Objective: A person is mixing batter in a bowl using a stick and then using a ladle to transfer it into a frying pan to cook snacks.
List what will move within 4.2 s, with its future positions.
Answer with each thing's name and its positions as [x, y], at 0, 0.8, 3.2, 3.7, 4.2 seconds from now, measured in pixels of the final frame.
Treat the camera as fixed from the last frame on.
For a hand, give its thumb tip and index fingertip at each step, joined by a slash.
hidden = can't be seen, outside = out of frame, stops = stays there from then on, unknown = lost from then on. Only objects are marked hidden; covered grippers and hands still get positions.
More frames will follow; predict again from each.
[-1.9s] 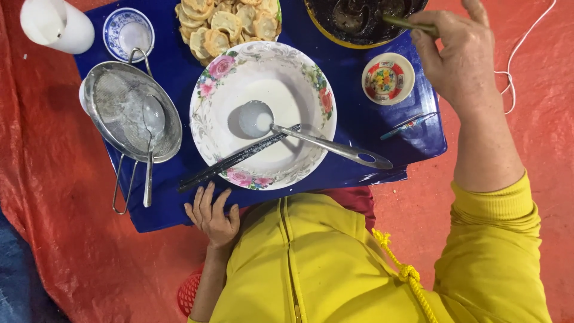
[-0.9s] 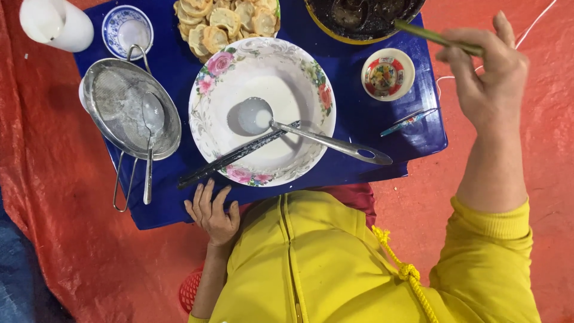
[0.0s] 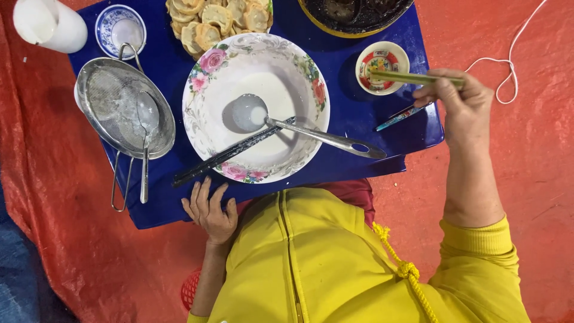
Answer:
right hand: [437, 79]/[428, 73] outside unknown

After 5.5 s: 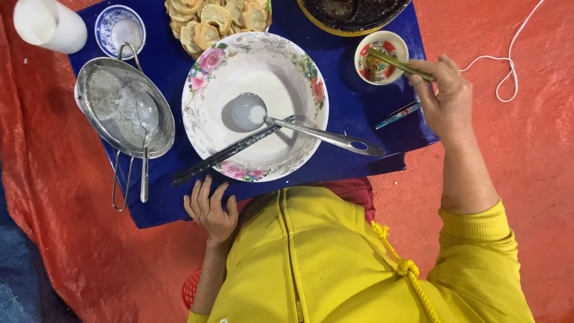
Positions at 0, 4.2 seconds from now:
left hand: [231, 196]/[225, 184] [219, 190]/[220, 181]

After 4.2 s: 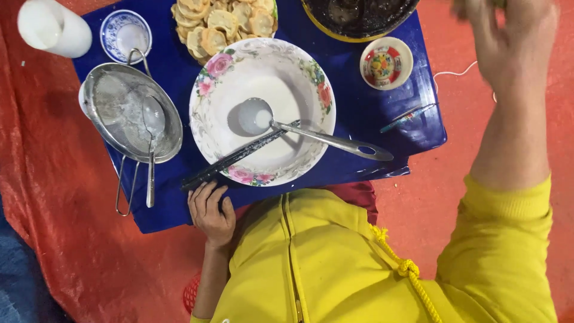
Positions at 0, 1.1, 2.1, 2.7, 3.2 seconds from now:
green stalk oil brush: hidden [430, 59] outside [423, 29] [405, 85]

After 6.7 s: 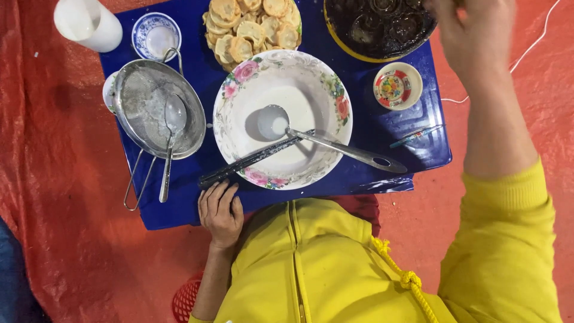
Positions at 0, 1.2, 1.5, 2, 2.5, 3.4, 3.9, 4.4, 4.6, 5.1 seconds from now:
green stalk oil brush: hidden [441, 94] [433, 3] [370, 2] outside outside outside [370, 0] [369, 2] [414, 83]

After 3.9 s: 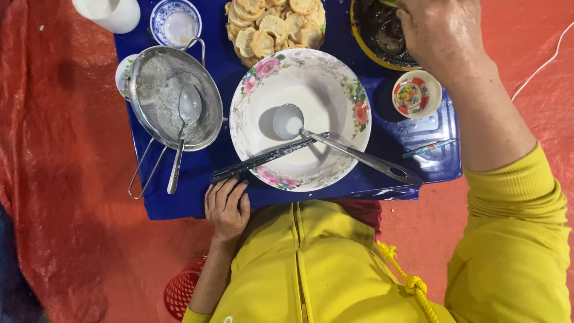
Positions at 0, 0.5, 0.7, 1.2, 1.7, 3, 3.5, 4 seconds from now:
green stalk oil brush: [400, 3] [398, 7] [397, 9] [432, 96] [451, 113] [427, 29] [424, 110] [426, 113]

